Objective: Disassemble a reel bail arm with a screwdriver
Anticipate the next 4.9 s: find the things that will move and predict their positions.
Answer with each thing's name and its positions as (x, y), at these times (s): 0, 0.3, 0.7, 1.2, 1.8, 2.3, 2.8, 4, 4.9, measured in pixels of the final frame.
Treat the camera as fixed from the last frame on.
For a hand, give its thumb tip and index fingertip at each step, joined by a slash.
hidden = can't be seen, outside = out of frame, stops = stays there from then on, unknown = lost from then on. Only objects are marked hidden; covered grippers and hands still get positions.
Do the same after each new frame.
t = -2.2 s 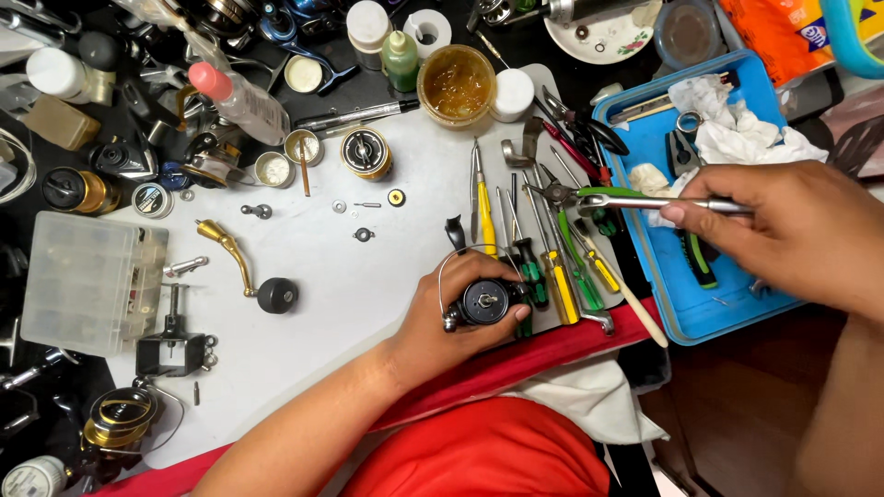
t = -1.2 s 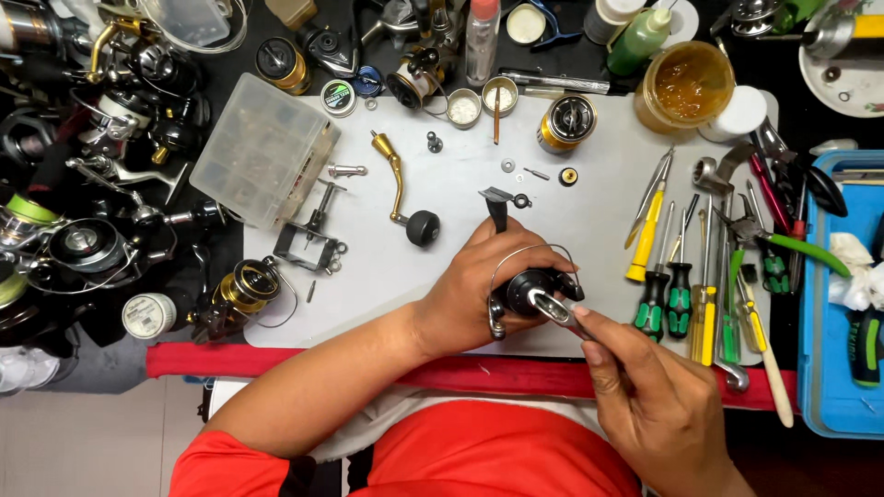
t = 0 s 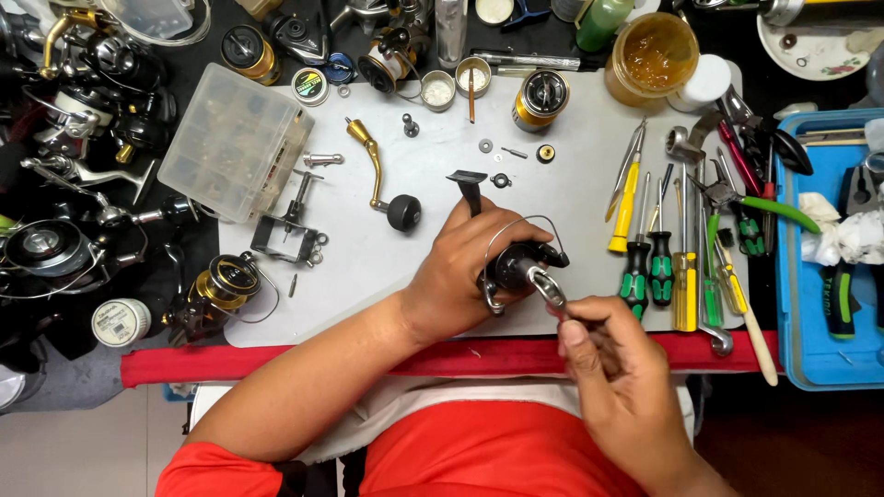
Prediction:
silver socket wrench: (558, 302) (572, 302) (560, 295) (615, 339) (843, 211) (829, 205) (813, 198) stops
black spinning reel body: (495, 253) (508, 265) (499, 253) (498, 239) (519, 234) (516, 231) (495, 232) stops
black reel rotor with bail arm: (519, 268) (528, 284) (523, 268) (520, 253) (529, 252) (529, 247) (510, 249) (513, 252) (515, 256)
left hand: (540, 269)/(547, 242) (550, 297)/(559, 264) (545, 274)/(548, 247) (547, 250)/(546, 229) (565, 257)/(568, 233) (565, 253)/(564, 226) (549, 261)/(536, 234) stops
right hand: (566, 336)/(557, 320) (592, 327)/(596, 312) (561, 329)/(567, 318) (622, 345)/(621, 334) (849, 227)/(856, 219) (687, 259)/(691, 229) (531, 267)/(516, 252) (516, 257)/(526, 241) (518, 265)/(529, 241)

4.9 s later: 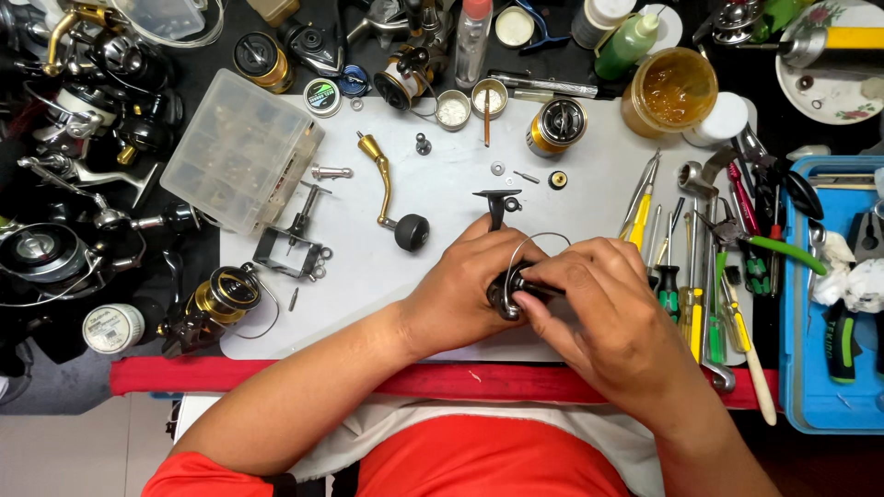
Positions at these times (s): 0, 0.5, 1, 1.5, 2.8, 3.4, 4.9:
black spinning reel body: (500, 266) (501, 267) (501, 268) (502, 272) (493, 305) (517, 280) (507, 273)
black reel rotor with bail arm: (517, 289) (517, 286) (517, 289) (518, 294) (505, 336) (534, 297) (600, 197)
small metal rotor nut: hidden (522, 282) hidden hidden (532, 199) stops
left hand: (544, 295)/(542, 274) (554, 307)/(541, 275) (550, 303)/(542, 274) (544, 291)/(544, 275) (549, 343)/(549, 310) (568, 321)/(566, 273) (553, 292)/(517, 260)
right hand: (520, 300)/(532, 278) (529, 312)/(535, 281) (536, 302)/(533, 274) (527, 303)/(523, 284) (552, 232)/(560, 227) (640, 301)/(639, 277) (575, 218)/(625, 146)

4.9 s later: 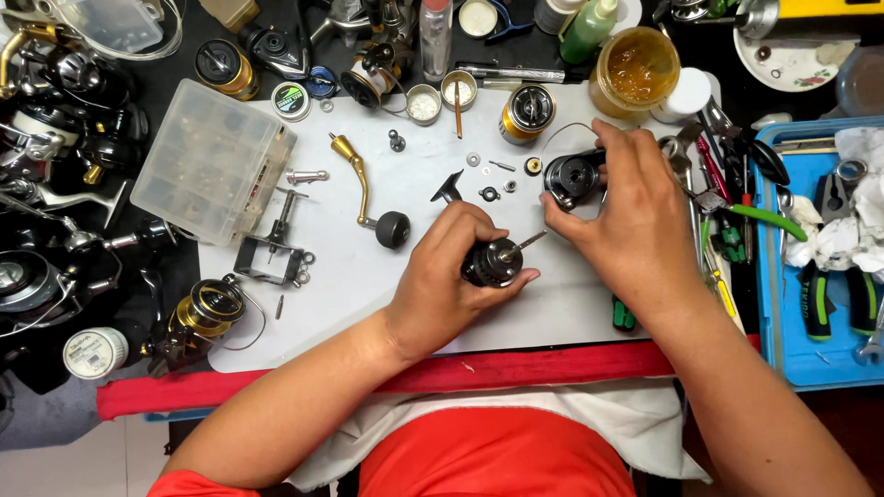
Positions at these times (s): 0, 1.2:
black spinning reel body: (488, 258) (496, 296)
left hand: (535, 273)/(496, 244) (514, 343)/(534, 289)
right hand: (551, 200)/(593, 124) (554, 218)/(552, 192)

